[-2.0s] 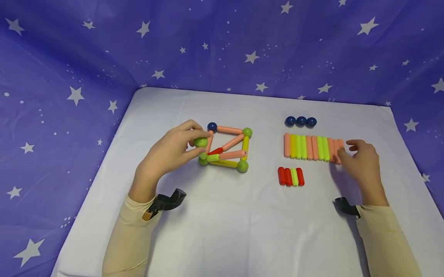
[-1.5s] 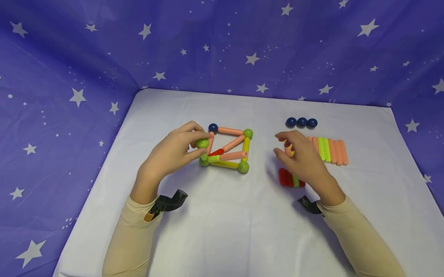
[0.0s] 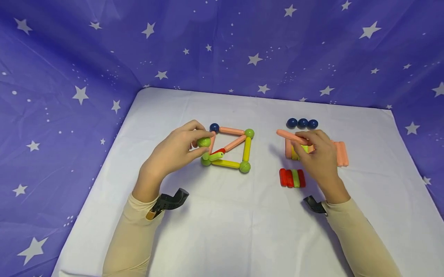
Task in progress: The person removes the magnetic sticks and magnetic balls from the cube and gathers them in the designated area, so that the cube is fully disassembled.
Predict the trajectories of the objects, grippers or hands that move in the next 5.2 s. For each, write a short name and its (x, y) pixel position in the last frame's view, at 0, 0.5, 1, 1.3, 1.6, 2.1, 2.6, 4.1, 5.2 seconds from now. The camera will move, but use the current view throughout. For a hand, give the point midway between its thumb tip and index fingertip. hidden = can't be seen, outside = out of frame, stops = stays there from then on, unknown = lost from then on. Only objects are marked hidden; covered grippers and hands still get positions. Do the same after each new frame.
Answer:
long pink magnetic stick: (291, 137) (357, 145) (348, 153) stops
short lime magnetic stick: (216, 156) (216, 156) (216, 156) (216, 156) (216, 156) (216, 156) (215, 156) (332, 143) (307, 176)
right hand: (295, 138) (362, 145) (354, 155) (340, 149) (305, 142) (246, 146) (214, 157) (334, 144) (309, 177)

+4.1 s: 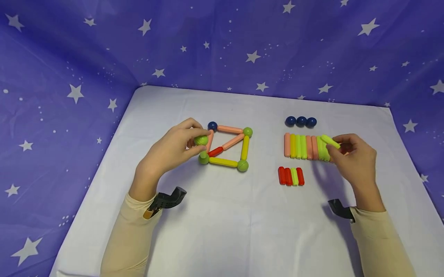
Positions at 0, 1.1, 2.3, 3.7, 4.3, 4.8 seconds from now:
short lime magnetic stick: (330, 142) (306, 175) stops
green magnetic ball: (201, 140) (204, 144) (209, 148) (326, 120) (321, 123) (323, 125)
left hand: (207, 141) (208, 149) (207, 159) (208, 158) (207, 158) (206, 161)
right hand: (332, 142) (307, 176) (204, 150) (323, 119) (320, 123) (322, 124)

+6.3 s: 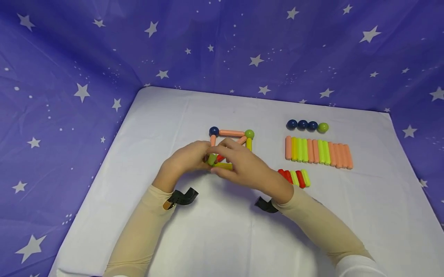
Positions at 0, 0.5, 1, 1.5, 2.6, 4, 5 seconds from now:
long lime magnetic stick: (212, 159) (219, 166) (264, 185) (358, 151) (354, 153) stops
green magnetic ball: (248, 168) (248, 168) (248, 168) (248, 168) (249, 169) (284, 173) (333, 129)
right hand: (210, 163) (221, 174) (266, 187) (363, 153) (248, 167) (280, 173) (332, 128)

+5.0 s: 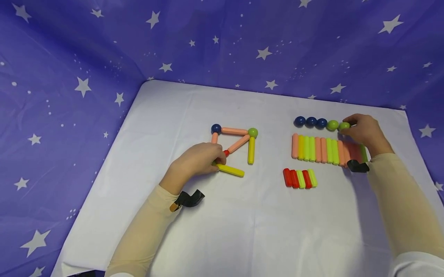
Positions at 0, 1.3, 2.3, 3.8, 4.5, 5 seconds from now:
long yellow magnetic stick: (251, 151) (252, 151) (331, 148) (374, 159) stops
long yellow magnetic stick: (231, 170) (231, 170) (231, 170) (231, 170) (242, 184) (302, 167)
left hand: (219, 170) (221, 171) (220, 169) (213, 166) (214, 168) (210, 168)
right hand: (343, 126) (250, 147) (333, 146) (241, 166) (241, 184) (302, 167)

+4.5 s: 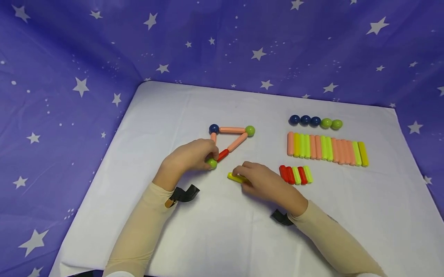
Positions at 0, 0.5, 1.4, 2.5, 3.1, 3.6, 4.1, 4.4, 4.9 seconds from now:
long yellow magnetic stick: (239, 179) (296, 162) (368, 154) stops
short red magnetic stick: (222, 155) (222, 155) (222, 155) (222, 158) (226, 165) (236, 177) (260, 175) (313, 161) (314, 170)
green magnetic ball: (212, 164) (209, 164) (206, 160) (212, 165) (214, 167) (222, 173) (214, 165) stops
left hand: (211, 166) (208, 166) (206, 162) (211, 166) (212, 168) (220, 175) (212, 166) stops
right hand: (238, 181) (297, 163) (374, 151) (223, 161) (224, 168) (230, 178) (255, 176) (309, 162) (312, 169)

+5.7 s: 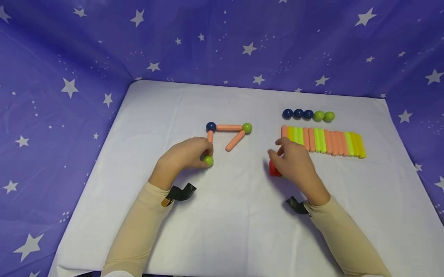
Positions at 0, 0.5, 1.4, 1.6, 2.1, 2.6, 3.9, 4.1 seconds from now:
long pink magnetic stick: (235, 141) (230, 142) (243, 160) (253, 157) (332, 135) hidden (366, 144) (366, 144)
green magnetic ball: (247, 128) (247, 128) (247, 128) (247, 128) (247, 128) (247, 128) (247, 128) (244, 144)
left hand: (207, 162) (206, 162) (206, 162) (207, 164) (208, 165) (208, 166) (215, 132) (218, 133)
right hand: (272, 148) (238, 134) (244, 157) (254, 156) (336, 133) unknown

